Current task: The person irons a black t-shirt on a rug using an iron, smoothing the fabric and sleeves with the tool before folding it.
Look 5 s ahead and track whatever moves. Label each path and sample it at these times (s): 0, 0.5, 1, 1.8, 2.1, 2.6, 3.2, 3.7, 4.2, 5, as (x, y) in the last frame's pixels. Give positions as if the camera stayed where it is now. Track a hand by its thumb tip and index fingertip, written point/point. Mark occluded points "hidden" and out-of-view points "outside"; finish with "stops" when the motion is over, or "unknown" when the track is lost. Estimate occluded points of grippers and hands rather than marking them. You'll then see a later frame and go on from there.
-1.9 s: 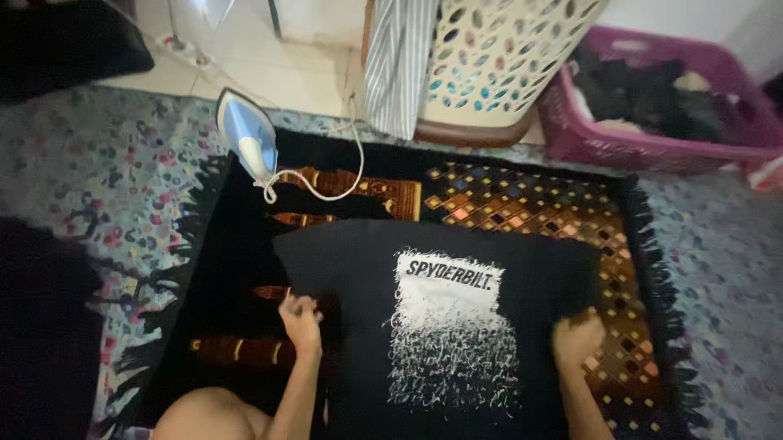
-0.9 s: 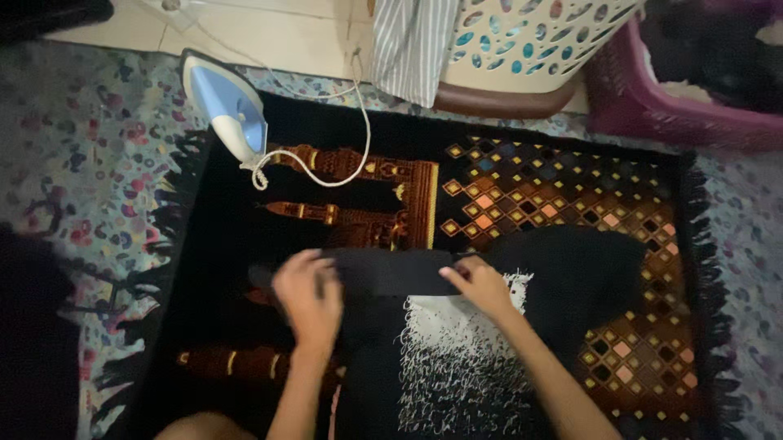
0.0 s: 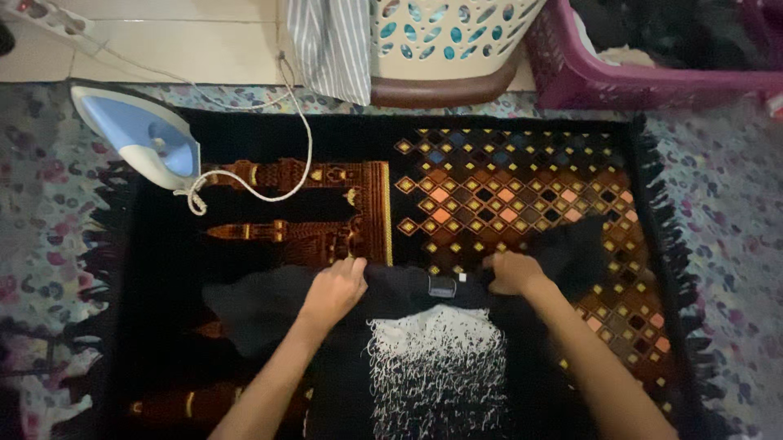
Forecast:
black printed t-shirt: (431, 348) (428, 309) (423, 302) (432, 275) (429, 279) (424, 281) (414, 248) (403, 235) stops
white iron power cord: (308, 141) (308, 141) (308, 141) (308, 141) (308, 141) (308, 141) (308, 141) (290, 111) (259, 78) (259, 78)
left hand: (360, 276)/(358, 267) (330, 179)/(335, 164) (334, 190)/(329, 183) (325, 311)/(311, 309) (310, 266)/(303, 264) (232, 265)/(226, 271) (232, 246)/(218, 252) (250, 268)/(245, 271) (248, 265)/(244, 268) (199, 214)/(184, 209)
right hand: (495, 289)/(486, 266) (491, 176)/(511, 149) (514, 211)/(522, 194) (348, 347)/(354, 309) (307, 401)/(324, 361) (328, 357)/(327, 340) (350, 164)/(351, 152) (301, 139)/(316, 136) (322, 134)/(339, 93) (372, 131)/(382, 120)

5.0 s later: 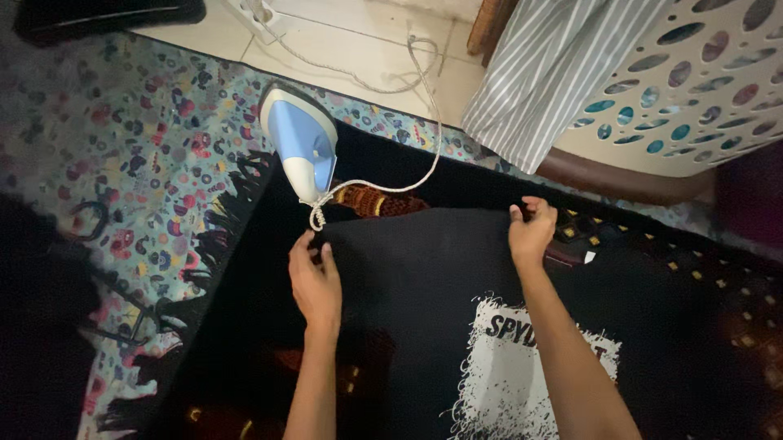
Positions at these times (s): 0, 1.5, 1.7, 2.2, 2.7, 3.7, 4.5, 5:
black printed t-shirt: (532, 348) (535, 355) (537, 353) (535, 370) (520, 378) stops
blue and white iron: (300, 143) (300, 143) (300, 143) (300, 143) (300, 143) (453, 125) (401, 291) (388, 306)
white iron power cord: (439, 137) (439, 137) (439, 137) (439, 137) (439, 137) (351, 95) (459, 177) (454, 179)
left hand: (327, 246)/(314, 235) (323, 262)/(315, 241) (410, 272)/(407, 248) (334, 273)/(321, 254) (381, 303)/(375, 275) (352, 304)/(341, 276) (365, 311)/(361, 314) (366, 314)/(365, 315)
right hand: (512, 208)/(527, 201) (446, 251)/(455, 219) (422, 250)/(429, 217) (400, 250)/(418, 213) (398, 273)/(397, 258) (459, 115)/(469, 98) (400, 253)/(414, 232) (383, 273)/(392, 248)

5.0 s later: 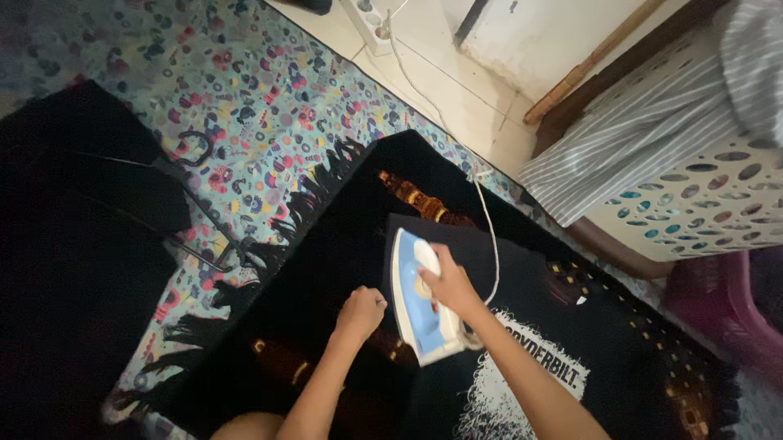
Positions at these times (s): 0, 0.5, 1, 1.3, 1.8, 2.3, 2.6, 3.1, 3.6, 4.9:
blue and white iron: (423, 297) (414, 299) (403, 279) (429, 297) (451, 301) (459, 285) (445, 275) (410, 278) (409, 287) (412, 133)
white iron power cord: (485, 210) (484, 210) (477, 212) (477, 210) (484, 208) (486, 208) (487, 214) (478, 213) (479, 220) (495, 183)
left hand: (383, 302)/(381, 303) (331, 261)/(336, 255) (330, 257)/(333, 250) (387, 290)/(388, 269) (389, 296)/(391, 266) (388, 299)/(387, 268) (370, 285)/(369, 252) (328, 251)/(326, 229) (335, 257)/(335, 235) (397, 295)/(378, 280)
right hand: (420, 270)/(429, 251) (412, 270)/(423, 251) (406, 246)/(423, 225) (443, 261)/(454, 240) (470, 264)/(483, 244) (471, 251)/(483, 230) (454, 240)/(464, 220) (410, 244)/(415, 219) (411, 254)/(418, 227) (415, 170)/(428, 142)

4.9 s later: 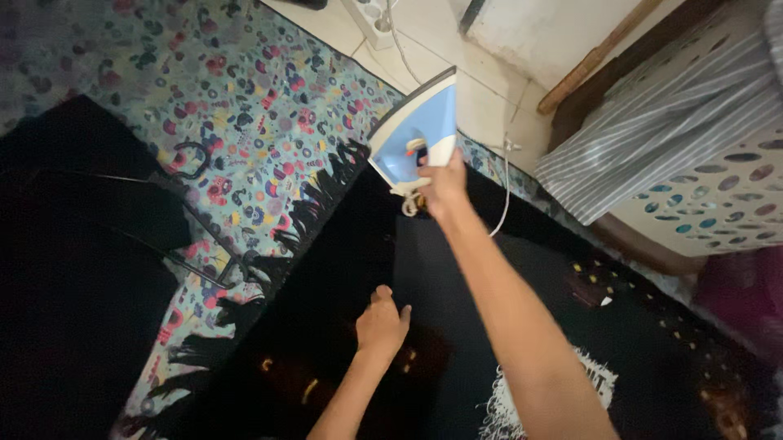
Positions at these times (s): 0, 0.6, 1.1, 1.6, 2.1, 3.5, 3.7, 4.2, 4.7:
black printed t-shirt: (544, 367) (544, 367) outside outside outside (491, 394) (498, 377) outside outside
white iron power cord: (507, 183) (502, 201) stops
left hand: (407, 306)/(387, 289) (400, 304)/(388, 290) (416, 421)/(387, 390) (376, 386)/(366, 364) (397, 328)/(397, 297) (361, 381)/(356, 343) (397, 366)/(375, 342) outside/(304, 413) (450, 415)/(447, 364)
right hand: (422, 174)/(435, 144) (415, 289)/(439, 262) outside outside (591, 428)/(611, 410) outside outside outside outside

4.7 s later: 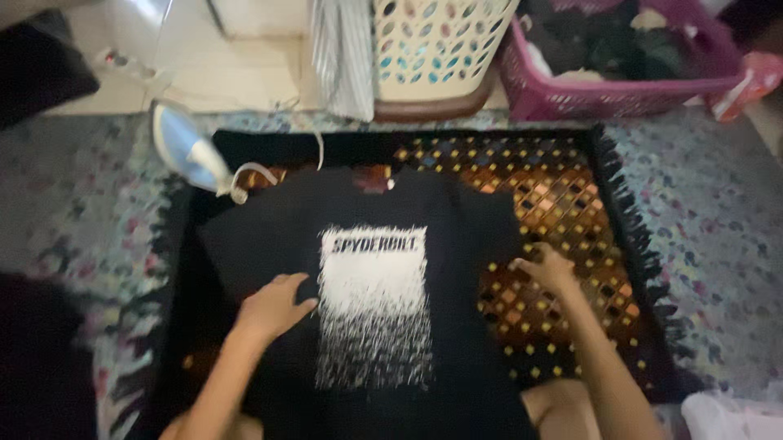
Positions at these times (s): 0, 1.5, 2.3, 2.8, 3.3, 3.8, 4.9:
black printed t-shirt: (374, 299) (389, 262) (384, 255) (379, 268) (380, 261) (381, 278) (384, 293)
left hand: (312, 303)/(300, 275) (440, 173)/(428, 181) (410, 153)/(398, 158) (325, 183)/(322, 172) (323, 172)/(322, 165) (342, 265)/(331, 238) (262, 274)/(238, 273)
right hand: (517, 265)/(539, 247) (537, 271)/(536, 274) (542, 257)/(565, 243) (461, 193)/(468, 191) (458, 178)/(460, 160) (429, 280)/(438, 250) (494, 271)/(512, 264)

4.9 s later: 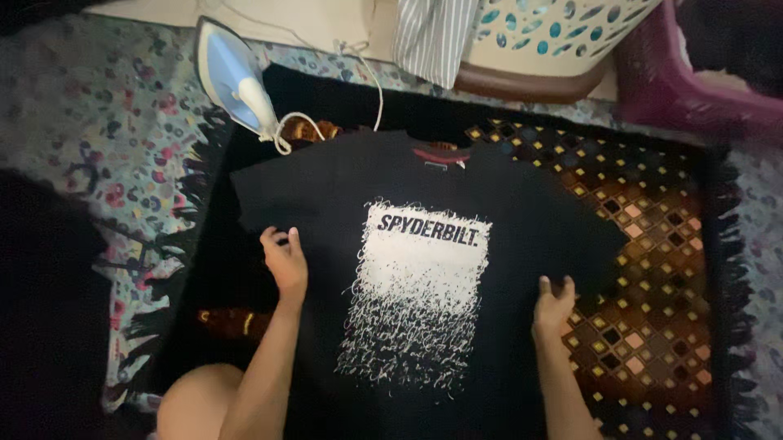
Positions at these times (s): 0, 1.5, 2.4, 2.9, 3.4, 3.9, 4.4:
black printed t-shirt: (418, 279) (415, 275) (412, 224) (416, 229) (422, 245) (418, 240) (423, 245)
white iron power cord: (379, 95) (379, 95) (371, 72) (380, 67) (359, 56) stops
left hand: (297, 232)/(273, 226) (392, 324)/(395, 281) (338, 143)/(329, 133) (331, 139)/(331, 127) (361, 165)/(352, 136) (364, 168)/(349, 135) (330, 168)/(322, 141)
right hand: (541, 281)/(563, 277) (430, 269)/(452, 239) (364, 117)/(378, 109) (378, 77)/(382, 72) (384, 138)/(395, 128) (386, 137)/(404, 123) (398, 126)/(397, 122)

